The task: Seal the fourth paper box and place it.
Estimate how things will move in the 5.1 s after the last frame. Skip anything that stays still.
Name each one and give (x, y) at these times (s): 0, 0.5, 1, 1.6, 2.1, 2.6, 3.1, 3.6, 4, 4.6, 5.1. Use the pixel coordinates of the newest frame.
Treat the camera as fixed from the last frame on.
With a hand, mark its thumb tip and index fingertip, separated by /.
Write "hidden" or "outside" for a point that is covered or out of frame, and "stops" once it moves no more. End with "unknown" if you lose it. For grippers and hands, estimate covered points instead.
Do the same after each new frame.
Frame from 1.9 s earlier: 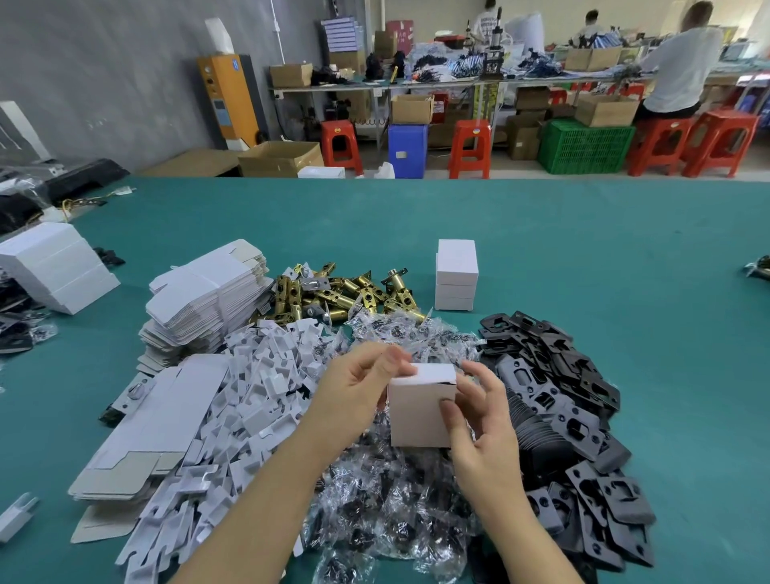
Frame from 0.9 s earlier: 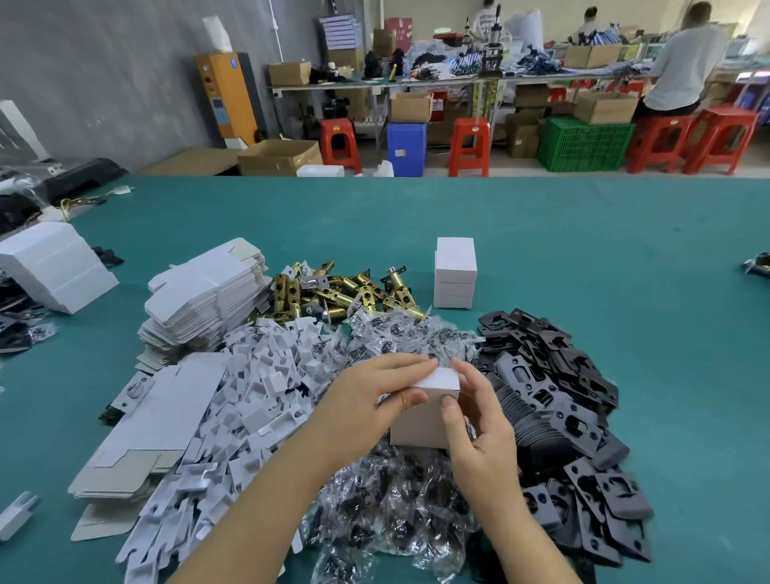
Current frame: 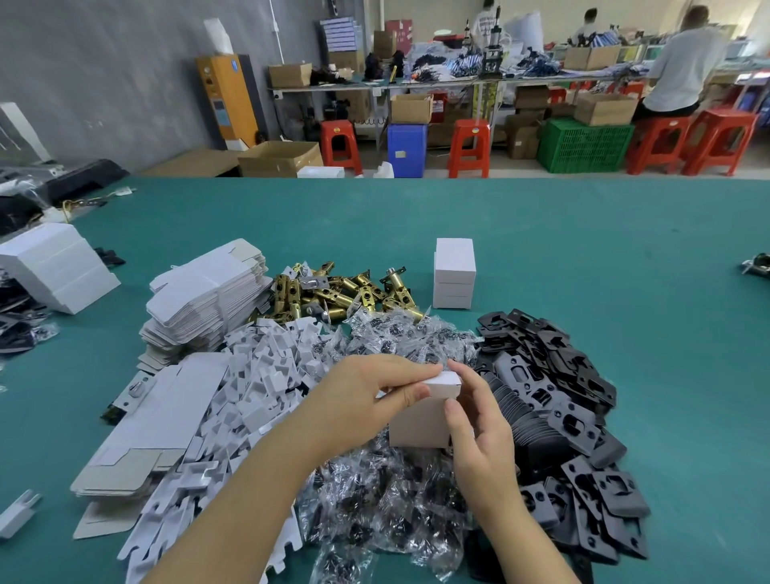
small white paper box: (423, 409) (423, 411) (422, 413) (419, 413) (419, 414) (420, 411) (425, 413) (429, 411) (427, 404) (443, 392) (445, 380)
left hand: (423, 387)/(443, 361) (422, 390)/(441, 364) (408, 396)/(441, 373) (406, 391)/(437, 361) (403, 389)/(438, 362) (410, 388)/(435, 359) (413, 410)/(424, 360) (425, 401)/(430, 356) (420, 409)/(428, 349) (418, 427)/(415, 411) (425, 406)/(421, 402)
right hand: (452, 400)/(449, 363) (454, 392)/(445, 364) (452, 400)/(444, 369) (446, 404)/(442, 365) (443, 406)/(437, 371) (447, 405)/(436, 374) (446, 407)/(438, 374) (448, 404)/(437, 377) (422, 406)/(425, 375) (467, 383)/(457, 376) (477, 366)/(456, 360)

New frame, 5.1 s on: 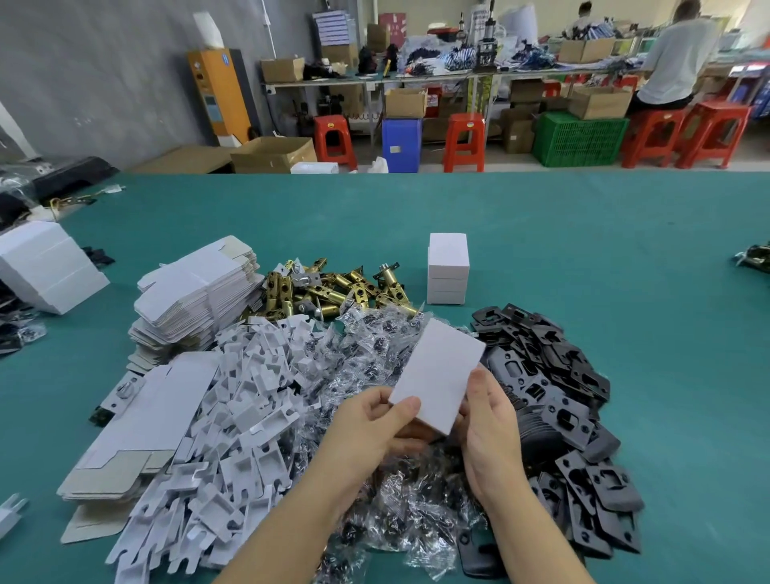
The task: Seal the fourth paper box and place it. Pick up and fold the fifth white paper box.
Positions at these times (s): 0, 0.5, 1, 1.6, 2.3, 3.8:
small white paper box: (437, 377) (432, 240) (442, 243) (454, 242) stops
white folding paper box: (150, 415) (150, 415) (150, 415) (150, 415) (150, 415) (94, 442)
left hand: (418, 403)/(414, 399) (424, 258)/(422, 267) (433, 248)/(423, 267) (448, 245)/(441, 259) (241, 352)/(245, 367) (163, 395)/(177, 383)
right hand: (469, 362)/(449, 356) (461, 373)/(456, 349) (474, 367)/(458, 347) (468, 370)/(450, 353) (453, 369)/(429, 365) (455, 390)/(433, 387)

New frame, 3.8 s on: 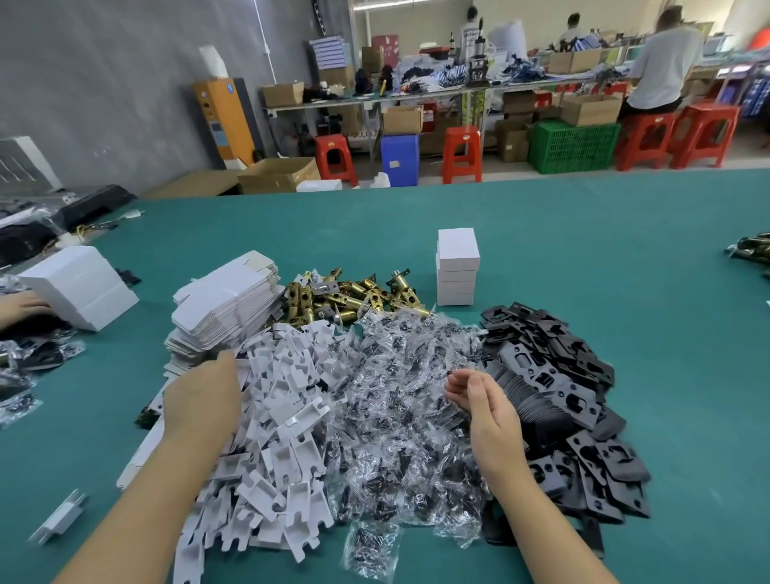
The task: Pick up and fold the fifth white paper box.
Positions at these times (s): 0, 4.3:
white folding paper box: (150, 436) (429, 409)
left hand: (205, 395)/(217, 384) (415, 379)/(391, 329)
right hand: (471, 378)/(451, 377) (442, 374)/(442, 337)

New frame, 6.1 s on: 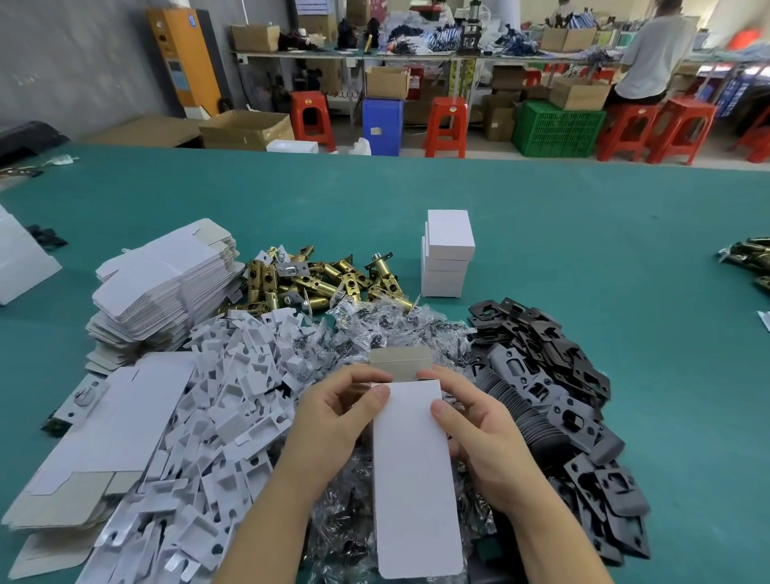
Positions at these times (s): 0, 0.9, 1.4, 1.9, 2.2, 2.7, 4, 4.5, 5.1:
white folding paper box: (414, 461) (410, 466) (406, 478) (417, 487) (416, 470) (414, 388) (446, 372) stops
left hand: (385, 390)/(389, 377) (382, 387)/(391, 372) (389, 388)/(386, 392) (401, 400)/(405, 390) (387, 383)/(394, 371) (347, 368)/(337, 331) (384, 385)/(377, 346) (384, 387)/(376, 347) (359, 375)/(365, 346)
right hand: (431, 405)/(418, 375) (424, 402)/(417, 378) (417, 415)/(408, 385) (423, 403)/(417, 396) (413, 406)/(411, 382) (467, 367)/(444, 363) (454, 380)/(437, 361) (449, 384)/(439, 359) (451, 386)/(441, 358)

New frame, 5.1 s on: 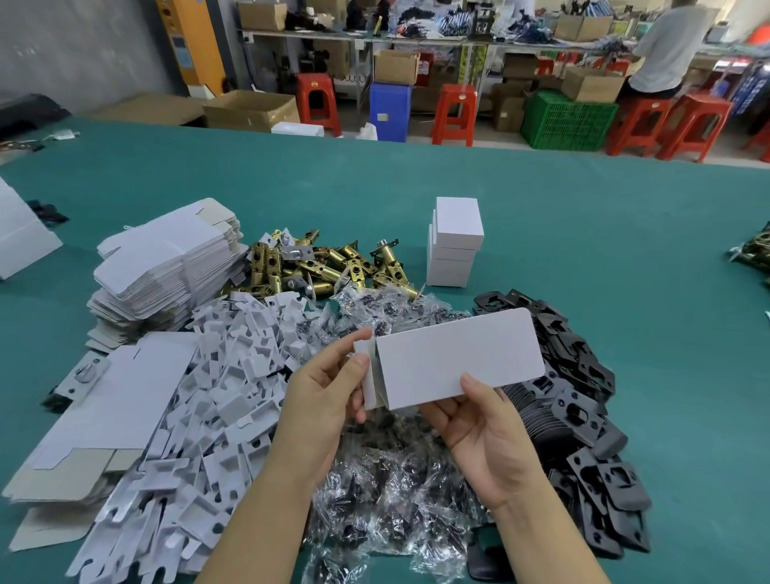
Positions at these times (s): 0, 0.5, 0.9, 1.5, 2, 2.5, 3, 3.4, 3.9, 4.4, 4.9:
white folding paper box: (455, 359) (449, 360) (450, 360) (457, 356) (463, 352) (469, 350) (447, 364) (445, 364) (430, 371) (450, 384) (452, 377)
left hand: (365, 361)/(370, 332) (373, 361)/(370, 326) (369, 360)/(370, 329) (385, 395)/(380, 323) (385, 382)/(383, 339) (399, 375)/(398, 336) (399, 366)/(362, 309) (403, 372)/(365, 310) (380, 358)/(367, 318) (399, 374)/(415, 358) (426, 407)/(434, 373)
right hand: (457, 375)/(447, 347) (451, 374)/(438, 348) (451, 373)/(436, 349) (457, 375)/(444, 348) (455, 378)/(453, 348) (458, 375)/(459, 342) (432, 395)/(425, 358) (428, 392)/(422, 360) (388, 414)/(412, 371) (411, 412)/(441, 352) (411, 403)/(457, 336)

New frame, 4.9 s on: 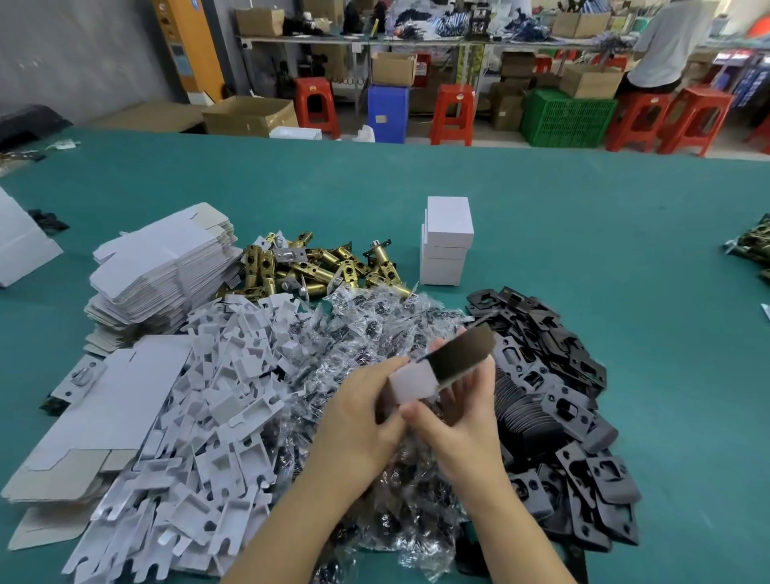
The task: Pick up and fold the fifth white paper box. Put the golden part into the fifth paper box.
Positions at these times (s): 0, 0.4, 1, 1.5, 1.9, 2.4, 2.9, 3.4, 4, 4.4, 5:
white folding paper box: (438, 373) (414, 376) (426, 355) (429, 346) (438, 343) (446, 342) (442, 342) (439, 346) (427, 349) (427, 350) (416, 348)
golden metal door latch: hidden hidden hidden hidden (345, 268) (371, 360) (371, 361) (373, 362) (353, 246) (430, 275) (415, 305)
left hand: (414, 404)/(422, 370) (407, 393)/(415, 360) (350, 295)/(357, 283) (341, 268)/(330, 286) (337, 255)/(346, 272) (340, 378)/(353, 378) (391, 320)/(374, 314) (394, 345)/(391, 318) (342, 225)/(352, 213) (400, 250)/(412, 232) (421, 290)/(426, 280)
right hand: (394, 399)/(442, 333) (396, 400)/(419, 355) (413, 374)/(424, 356) (413, 374)/(425, 357) (418, 371)/(428, 352) (423, 373)/(432, 350) (426, 374)/(433, 349) (418, 372)/(429, 348) (412, 375)/(422, 353) stops

